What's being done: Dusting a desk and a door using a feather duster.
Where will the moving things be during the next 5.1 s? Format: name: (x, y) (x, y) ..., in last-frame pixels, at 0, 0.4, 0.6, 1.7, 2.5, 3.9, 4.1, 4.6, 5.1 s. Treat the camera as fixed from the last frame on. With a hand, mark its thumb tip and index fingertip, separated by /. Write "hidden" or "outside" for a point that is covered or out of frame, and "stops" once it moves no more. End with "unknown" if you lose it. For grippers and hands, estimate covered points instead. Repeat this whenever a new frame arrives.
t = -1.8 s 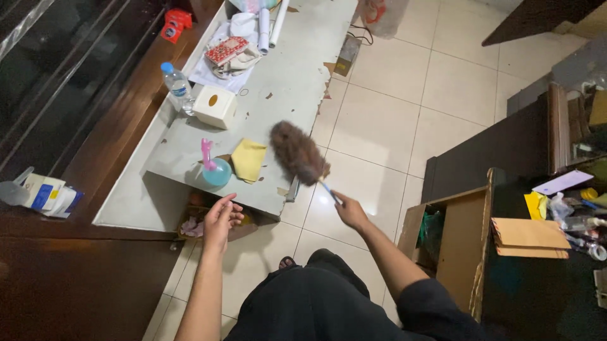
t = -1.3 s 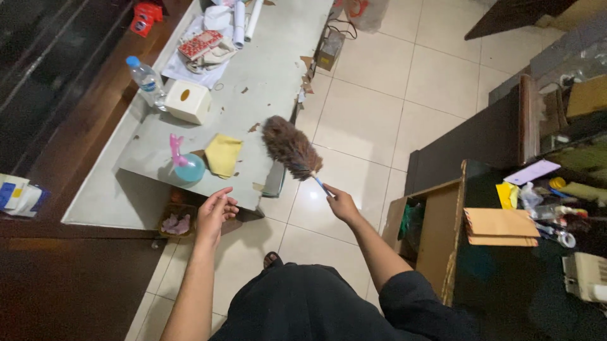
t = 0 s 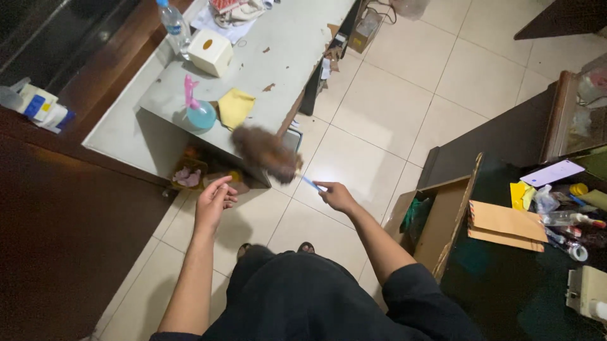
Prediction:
brown feather duster with blue handle: (272, 157) (274, 147) (282, 138) (283, 157) (281, 148) (293, 128) (319, 87) (330, 67) (325, 73)
left hand: (225, 185)/(230, 178) (211, 170)/(216, 161) (202, 163)/(208, 155) (207, 177)/(217, 172) (204, 173)/(213, 168) (244, 139)/(249, 133) (253, 132)/(258, 126) (261, 115)/(267, 111) (264, 93)/(271, 91)
right hand: (321, 190)/(315, 179) (314, 187)/(310, 174) (312, 184)/(309, 172) (283, 188)/(279, 185) (283, 173)/(281, 175) (311, 137)/(309, 140) (321, 120)/(318, 122) (328, 108)/(324, 105) (329, 102)/(324, 103)

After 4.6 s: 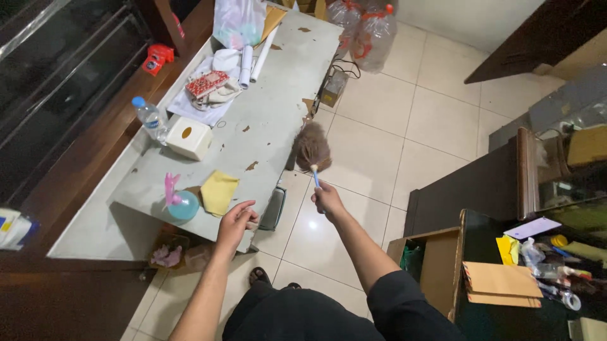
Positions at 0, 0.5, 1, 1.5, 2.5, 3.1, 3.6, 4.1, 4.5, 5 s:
brown feather duster with blue handle: (312, 152) (308, 157) (310, 146) (303, 125) (291, 133) (271, 173) (273, 203) (274, 214) (271, 232) (275, 230)
left hand: (249, 210)/(255, 203) (250, 189)/(257, 184) (241, 187)/(247, 181) (241, 179)/(246, 174) (253, 185)/(255, 179) (209, 224)/(213, 215) (214, 242)/(220, 233) (235, 243)/(241, 234) (249, 244)/(255, 235) (249, 281)/(253, 271)
right hand: (315, 190)/(310, 186) (315, 185)/(310, 185) (314, 197)/(317, 183) (328, 162)/(323, 152) (333, 165)/(325, 158) (324, 198)/(316, 190) (319, 243)/(313, 233) (322, 254)/(318, 242) (327, 268)/(321, 257) (323, 269)/(319, 257)

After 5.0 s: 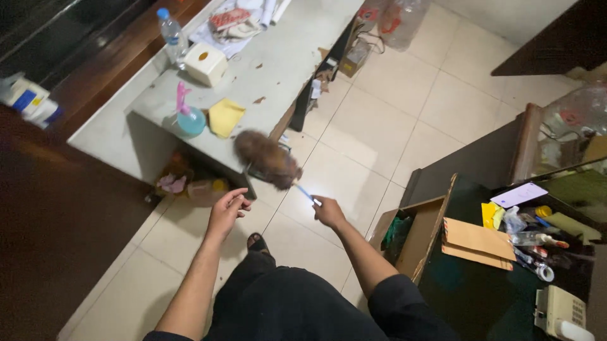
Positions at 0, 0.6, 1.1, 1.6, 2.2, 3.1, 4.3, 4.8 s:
brown feather duster with blue handle: (273, 163) (263, 166) (255, 177) (241, 190) (237, 248) (228, 271) outside outside
left hand: (241, 197)/(247, 191) (208, 219)/(216, 212) (136, 231)/(147, 223) (132, 244)/(145, 236) (151, 271)/(163, 262) (139, 319)/(153, 307) outside outside
right hand: (313, 206)/(310, 196) (295, 213)/(295, 203) (265, 229)/(268, 219) (250, 245)/(252, 238) (253, 297)/(251, 293) (242, 327)/(243, 324) outside outside

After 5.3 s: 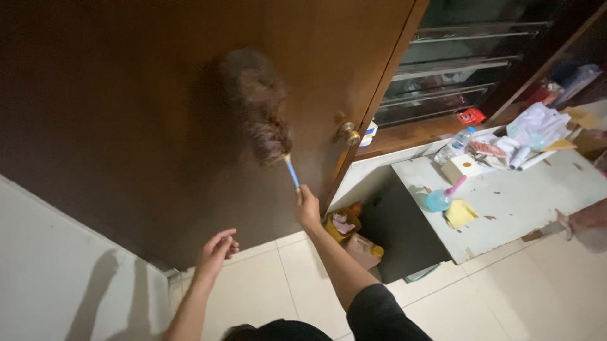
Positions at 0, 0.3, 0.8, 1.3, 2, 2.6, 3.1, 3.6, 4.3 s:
brown feather duster with blue handle: (263, 118) (361, 116) (262, 97) (173, 112) (163, 92) (304, 60) (369, 93) (188, 80) (187, 91)
left hand: (229, 238)/(236, 232) (222, 219)/(228, 213) (202, 211)/(211, 204) (172, 216)/(183, 210) (174, 211)/(185, 205) (182, 207)/(191, 201) (177, 210)/(186, 203) (186, 211)/(195, 204) (193, 219)/(202, 212)
right hand: (298, 190)/(297, 194) (327, 177)/(322, 178) (295, 181)/(290, 176) (245, 187)/(245, 185) (247, 174)/(247, 174) (288, 153)/(282, 156) (325, 164)/(323, 162) (262, 161)/(254, 174) (267, 169)/(261, 181)

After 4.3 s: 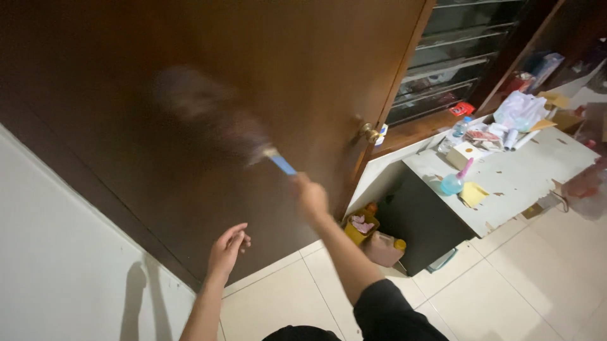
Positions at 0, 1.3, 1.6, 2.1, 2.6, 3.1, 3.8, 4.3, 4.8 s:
brown feather duster with blue handle: (222, 120) (228, 146) (367, 118) (351, 115) (196, 152) (94, 158) (120, 113) (117, 137) (208, 171)
left hand: (243, 233)/(247, 226) (242, 241)/(247, 233) (232, 236)/(240, 230) (235, 238)/(242, 232) (248, 220)/(251, 210) (178, 200)/(194, 202) (155, 180)/(163, 187) (141, 197)/(147, 206) (161, 224)/(158, 232)
right hand: (299, 177)/(295, 190) (299, 198)/(298, 197) (341, 180)/(336, 180) (338, 184)/(334, 185) (264, 219)/(268, 222) (292, 211)/(288, 206) (319, 195)/(312, 192) (314, 195)/(309, 193) (318, 190)/(312, 189)

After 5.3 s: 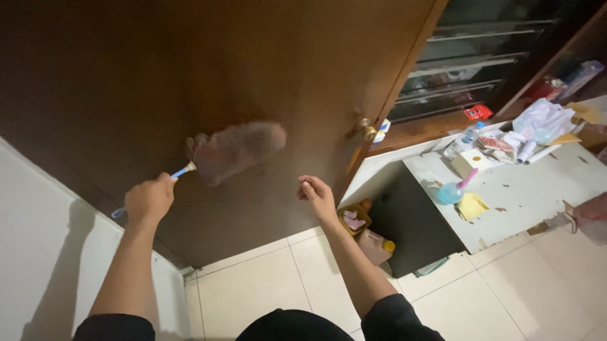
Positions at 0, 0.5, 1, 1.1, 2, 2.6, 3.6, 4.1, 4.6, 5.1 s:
brown feather duster with blue handle: (228, 154) (210, 89) (129, 67) (143, 73) (285, 151) (278, 52) (326, 145) (363, 79) (359, 75) (350, 52)
left hand: (172, 179)/(163, 185) (187, 163)/(187, 163) (155, 135)/(169, 143) (169, 136)/(181, 146) (235, 173)/(231, 182) (243, 123)/(254, 116) (279, 162)/(285, 165) (301, 116)/(310, 119) (295, 112)/(305, 115) (285, 92)/(298, 95)
right hand: (304, 183)/(299, 181) (332, 186)/(326, 183) (337, 187)/(330, 185) (335, 188)/(329, 185) (320, 200)/(316, 197) (316, 201)/(312, 197) (349, 196)/(344, 193) (347, 193)/(342, 189) (356, 177)/(368, 157) (336, 186)/(347, 168)

